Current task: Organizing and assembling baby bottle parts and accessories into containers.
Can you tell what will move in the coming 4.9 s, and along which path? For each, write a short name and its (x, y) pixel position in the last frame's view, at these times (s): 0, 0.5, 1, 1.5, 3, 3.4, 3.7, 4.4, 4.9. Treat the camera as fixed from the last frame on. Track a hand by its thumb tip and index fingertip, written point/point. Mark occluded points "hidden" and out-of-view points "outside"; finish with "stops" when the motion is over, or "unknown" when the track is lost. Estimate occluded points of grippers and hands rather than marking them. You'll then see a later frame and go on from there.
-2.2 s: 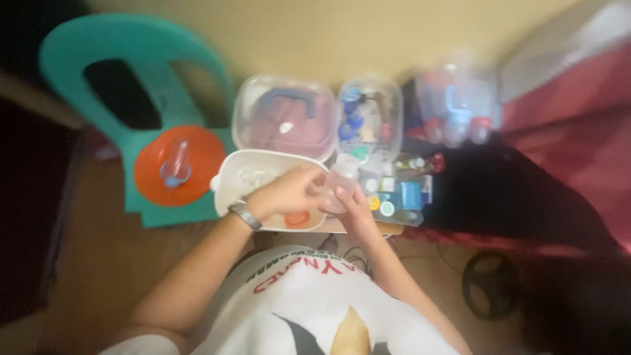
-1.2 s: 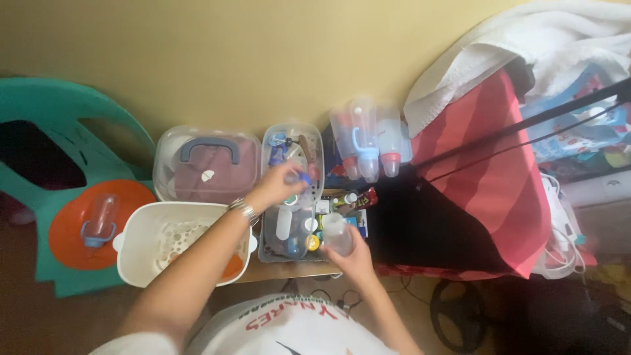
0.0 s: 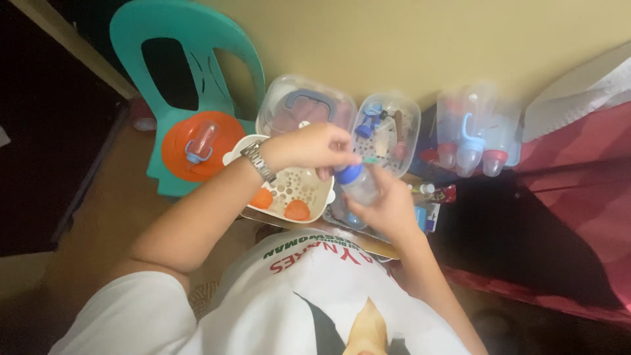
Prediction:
clear baby bottle: (361, 188) (353, 203) (375, 215) (396, 224) (518, 129) (518, 127) (520, 128) (532, 132) (532, 132)
blue bottle ring with nipple: (348, 173) (343, 185) (375, 187) (393, 207) hidden hidden hidden (531, 142) (531, 142)
left hand: (356, 163)/(341, 164) (341, 202)/(340, 182) (307, 165)/(304, 155) (296, 197)/(296, 179) (447, 117)/(439, 103) (467, 124)/(456, 103) (474, 124)/(462, 102) (345, 148)/(343, 142) (312, 194)/(308, 164)
right hand: (347, 199)/(363, 166) (337, 220)/(346, 195) (370, 218)/(360, 200) (378, 232)/(389, 212) (496, 141)/(535, 135) (504, 140)/(526, 126) (496, 141)/(509, 131) (383, 178)/(393, 147) (328, 196)/(322, 176)

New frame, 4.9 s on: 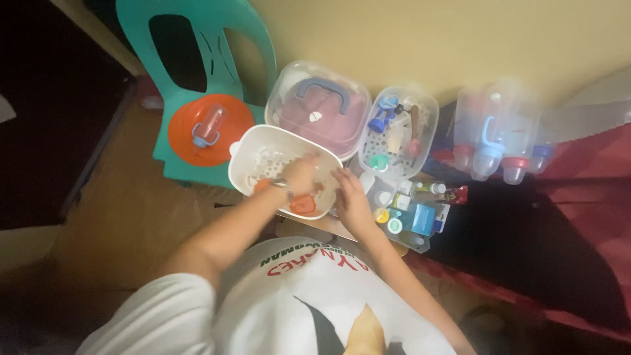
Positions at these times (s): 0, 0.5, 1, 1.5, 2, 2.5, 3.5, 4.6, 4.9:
clear baby bottle: hidden (371, 186) (408, 209) (440, 202) (433, 191) (407, 175) (379, 219) (438, 222) (474, 213)
blue bottle ring with nipple: (377, 125) (377, 125) (377, 125) (381, 138) (385, 150) (389, 162) (363, 196) (425, 210) (466, 198)
left hand: (322, 188)/(319, 156) (356, 214)/(368, 180) (402, 135)/(395, 123) (395, 117)/(388, 112) (398, 148)/(403, 140) (402, 152)/(388, 161) (378, 189)/(368, 194) (431, 216)/(427, 206) (471, 213)/(473, 192)
right hand: (339, 193)/(334, 173) (377, 178)/(360, 173) (403, 206)/(409, 198) (427, 203)/(441, 195) (419, 195)/(436, 181) (400, 188)/(418, 159) (375, 225)/(364, 211) (431, 238)/(440, 206) (456, 220)/(481, 191)

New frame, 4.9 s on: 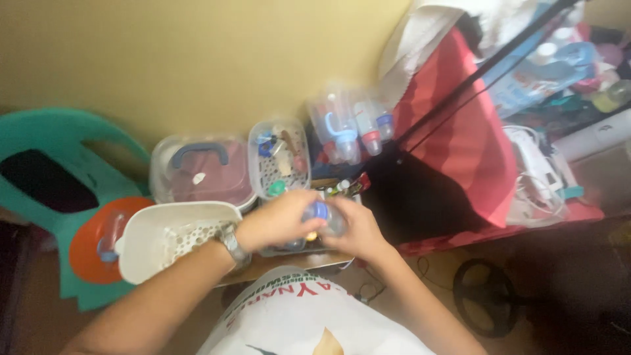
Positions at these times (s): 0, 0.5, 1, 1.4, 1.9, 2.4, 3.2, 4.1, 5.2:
clear baby bottle: (332, 221) (364, 105) (377, 104) stops
blue bottle ring with nipple: (319, 212) (365, 124) (385, 122) (380, 120) stops
green pacifier: (277, 187) (277, 187) (277, 187) (277, 187) (277, 187) (277, 187) (278, 174) (225, 205) (236, 214)
left hand: (322, 225)/(319, 205) (373, 124)/(352, 111) (394, 121)/(372, 109) (385, 136)/(360, 113) (287, 228)/(276, 220) (242, 205)/(240, 202) (260, 145)/(261, 138) (239, 216)/(244, 196) (237, 218)/(238, 203)
right hand: (321, 235)/(325, 201) (389, 171)/(376, 174) (402, 155)/(373, 144) (408, 159)/(390, 155) (305, 201)/(297, 185) (287, 198)/(285, 197) (291, 179)/(292, 180) (260, 197)/(255, 195) (259, 214)/(256, 208)

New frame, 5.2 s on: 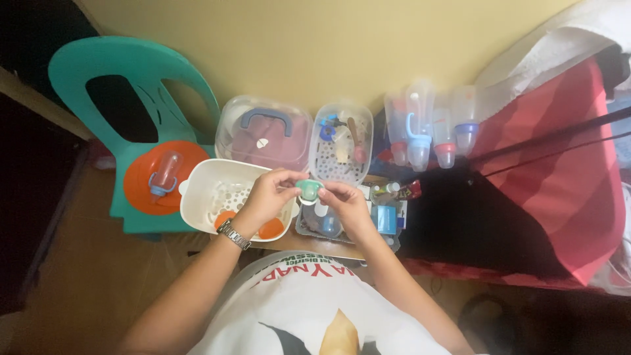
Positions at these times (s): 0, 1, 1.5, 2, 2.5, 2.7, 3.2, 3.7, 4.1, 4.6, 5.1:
green pacifier: (309, 189) (256, 204) stops
clear box lid with blue handle: (263, 132) (263, 132) (263, 132) (263, 132) (263, 132) (263, 132) (269, 147) (265, 138) (262, 132) (274, 120) (266, 110)
white sterilizer basket: (239, 200) (235, 212) (236, 213) (229, 219) stops
left hand: (300, 191)/(305, 177) (166, 185)/(167, 184) (204, 204)/(208, 203) (204, 199)/(207, 194) (224, 173)/(230, 164) (226, 181)/(231, 178) (229, 186)/(232, 188) (221, 179)/(230, 171) (289, 149)/(293, 146) (367, 164)/(366, 162) (362, 159)/(362, 160)
right hand: (320, 193)/(317, 186) (295, 216)/(280, 216) (300, 215)/(287, 216) (302, 209)/(292, 212) (298, 199)/(292, 194) (289, 200)/(282, 200) (282, 202)/(277, 206) (291, 198)/(289, 191) (295, 193)/(292, 190) (297, 182)/(292, 179) (289, 178)/(290, 167)

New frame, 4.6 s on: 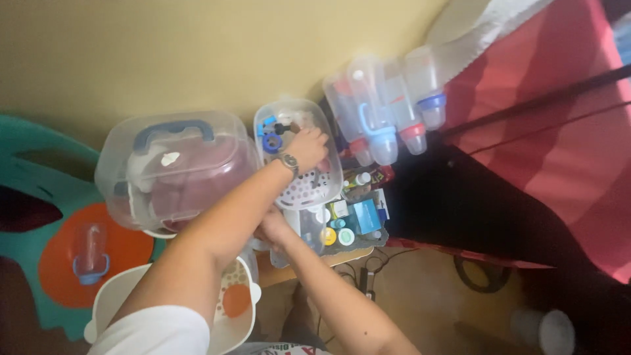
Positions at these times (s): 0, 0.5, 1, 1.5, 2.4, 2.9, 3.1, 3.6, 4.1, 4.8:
clear box lid with blue handle: (175, 168) (158, 158) (142, 169) (136, 175) (128, 174) (137, 174) (152, 176) (185, 195) (171, 205) (20, 341)
pink spoon with wooden handle: (321, 158) (305, 138) (294, 169) (154, 229) hidden hidden hidden hidden hidden hidden
clear perforated tray: (299, 155) (299, 155) (299, 155) (299, 155) (299, 155) (299, 155) (299, 155) (299, 155) (277, 167) (223, 210)
left hand: (321, 158)/(319, 156) (315, 149)/(316, 148) (286, 188)/(287, 178) (146, 253)/(142, 258) (189, 197)/(191, 190) (179, 223)/(174, 213) (150, 216)/(157, 209) (165, 214)/(156, 210) (162, 216)/(118, 203) (143, 228)/(126, 205)
right hand: (247, 208)/(241, 203) (236, 206)/(233, 190) (253, 200)/(240, 198) (261, 195)/(252, 184) (261, 195)/(255, 191) (264, 189)/(255, 189) (260, 192)/(253, 201) (258, 225)/(260, 231) (299, 201)/(290, 198) (308, 225)/(297, 229)

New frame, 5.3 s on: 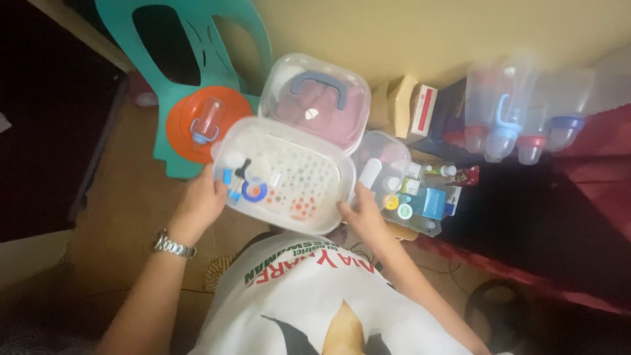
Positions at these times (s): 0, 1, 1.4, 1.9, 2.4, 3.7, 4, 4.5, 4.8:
green pacifier: hidden hidden (309, 173) (275, 165) (219, 152) (292, 203) (184, 192) hidden hidden
clear perforated tray: (284, 176) (290, 178) (409, 150) (346, 171) (280, 183) (271, 186) stops
translucent sterilizer lid with white handle: (372, 175) (372, 175) (372, 175) (372, 175) (372, 175) (385, 148) (283, 175) (280, 181) (277, 177)
left hand: (219, 180)/(214, 170) (229, 180)/(226, 165) (310, 183)/(301, 172) (269, 186)/(255, 178) (224, 156)/(213, 134) (322, 180)/(313, 153) (222, 168)/(225, 153) (234, 173)/(219, 163) (230, 168)/(214, 156)
right hand: (340, 201)/(347, 181) (354, 199)/(359, 183) (455, 195)/(459, 180) (399, 208)/(401, 198) (341, 201)/(347, 181) (419, 184)/(437, 166) (342, 201)/(346, 188) (324, 213)/(344, 190) (320, 209)/(340, 185)

